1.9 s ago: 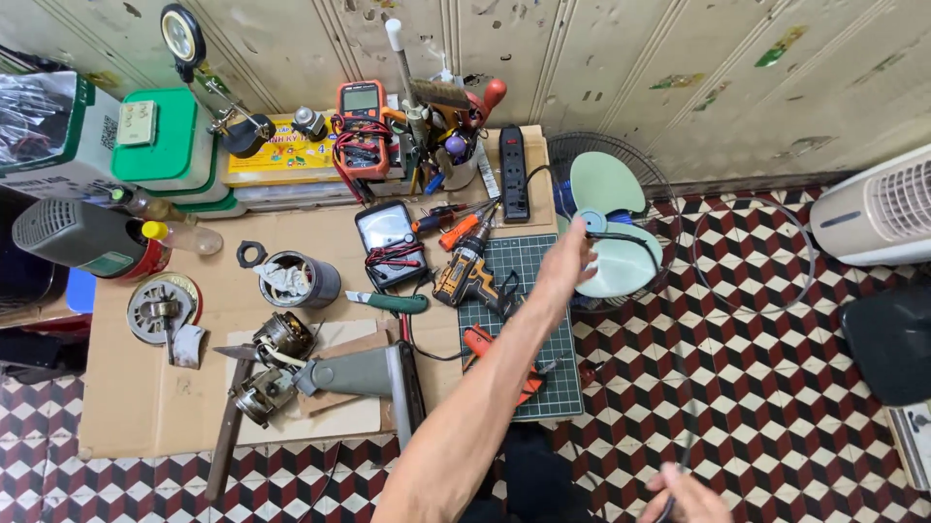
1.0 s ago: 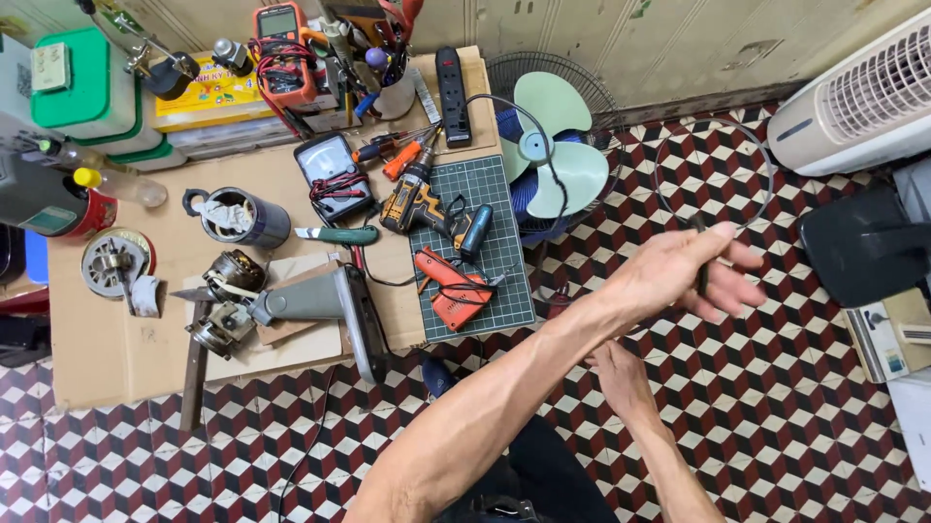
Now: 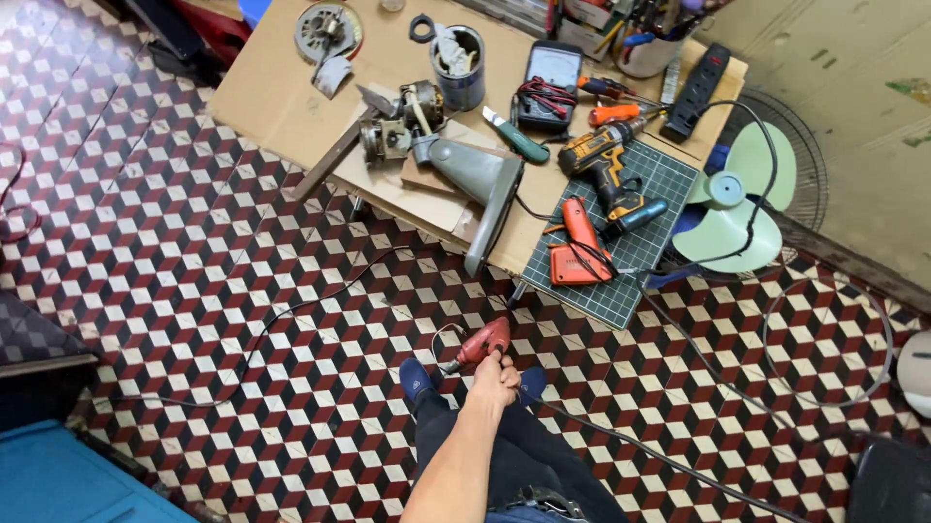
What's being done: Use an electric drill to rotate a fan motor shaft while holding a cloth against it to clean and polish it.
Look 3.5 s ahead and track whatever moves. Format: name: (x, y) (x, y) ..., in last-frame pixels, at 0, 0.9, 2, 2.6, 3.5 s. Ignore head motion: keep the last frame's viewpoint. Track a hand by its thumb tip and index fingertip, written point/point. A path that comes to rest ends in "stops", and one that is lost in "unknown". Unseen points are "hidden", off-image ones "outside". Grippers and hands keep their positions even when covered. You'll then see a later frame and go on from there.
red corded electric drill: (483, 344) (433, 323) (394, 347) (481, 205) (518, 95)
black power cord: (655, 453) (472, 438) hidden hidden hidden
small metal drill bit: hidden (353, 343) (279, 222) (347, 80) outside
left hand: (497, 344)/(508, 353) (387, 380)/(426, 389) (271, 226)/(286, 217) (383, 54)/(390, 47) outside
right hand: (755, 422)/(711, 433) (439, 352)/(439, 349) (425, 407)/(446, 325) (512, 250)/(522, 205) (534, 113)/(536, 117)

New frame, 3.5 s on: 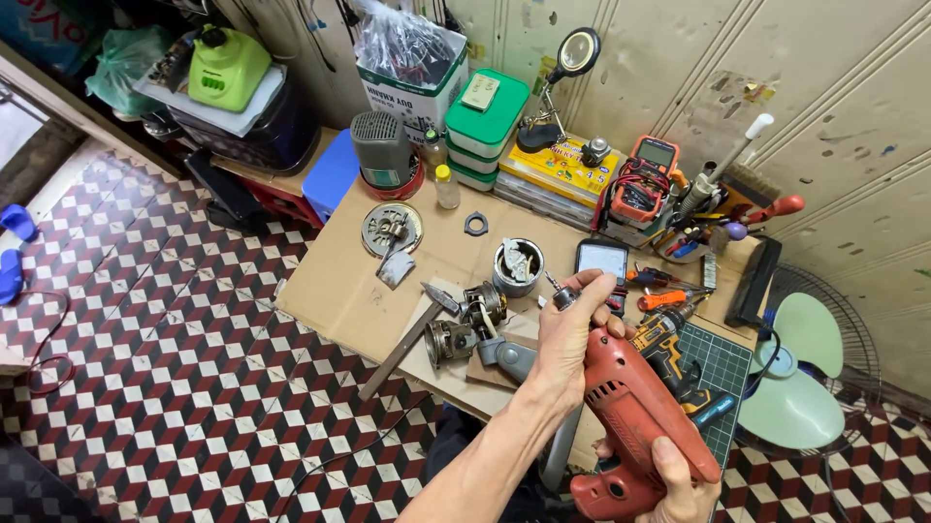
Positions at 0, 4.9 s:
small metal drill bit: (551, 282) (443, 236)
left hand: (607, 282)/(600, 276) (393, 222)/(388, 215)

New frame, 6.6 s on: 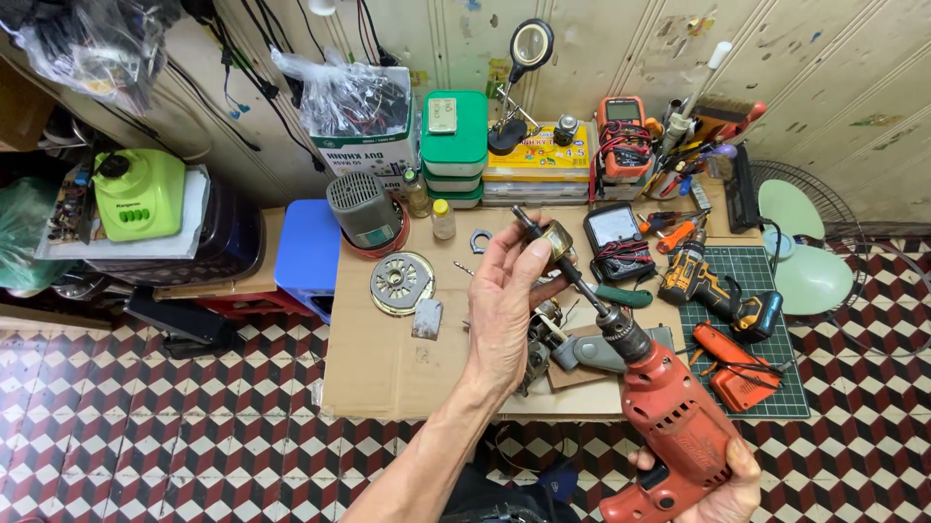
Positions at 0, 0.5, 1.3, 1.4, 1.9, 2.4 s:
red corded electric drill: (675, 418) (675, 383) (684, 394) (684, 395) (684, 395) (676, 394)
fan motor rotor with shaft: (553, 244) (612, 167) (671, 176) (671, 177) (665, 181) (666, 170)
left hand: (540, 246)/(541, 223) (646, 182)/(665, 154) (732, 218)/(774, 246) (732, 220)/(772, 248) (723, 219)/(757, 245) (748, 222)/(756, 236)
right hand: (739, 440)/(686, 393) (740, 414)/(685, 362) (755, 419)/(653, 381) (755, 420)/(652, 382) (754, 423)/(661, 377) (748, 420)/(658, 375)

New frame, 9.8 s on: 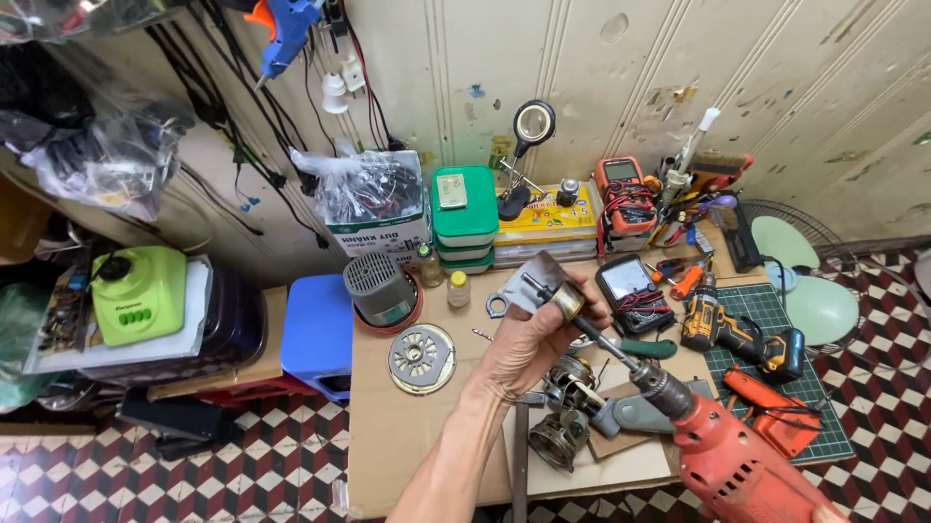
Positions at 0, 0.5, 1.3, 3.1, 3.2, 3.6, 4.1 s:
fan motor rotor with shaft: (564, 302) (520, 303) stops
small grey abrasive cloth: (534, 282) (506, 277) (501, 281) (495, 289) stops
left hand: (555, 308)/(582, 277) (486, 267)/(528, 284) (492, 272)/(527, 289) (502, 268)/(531, 287) stops

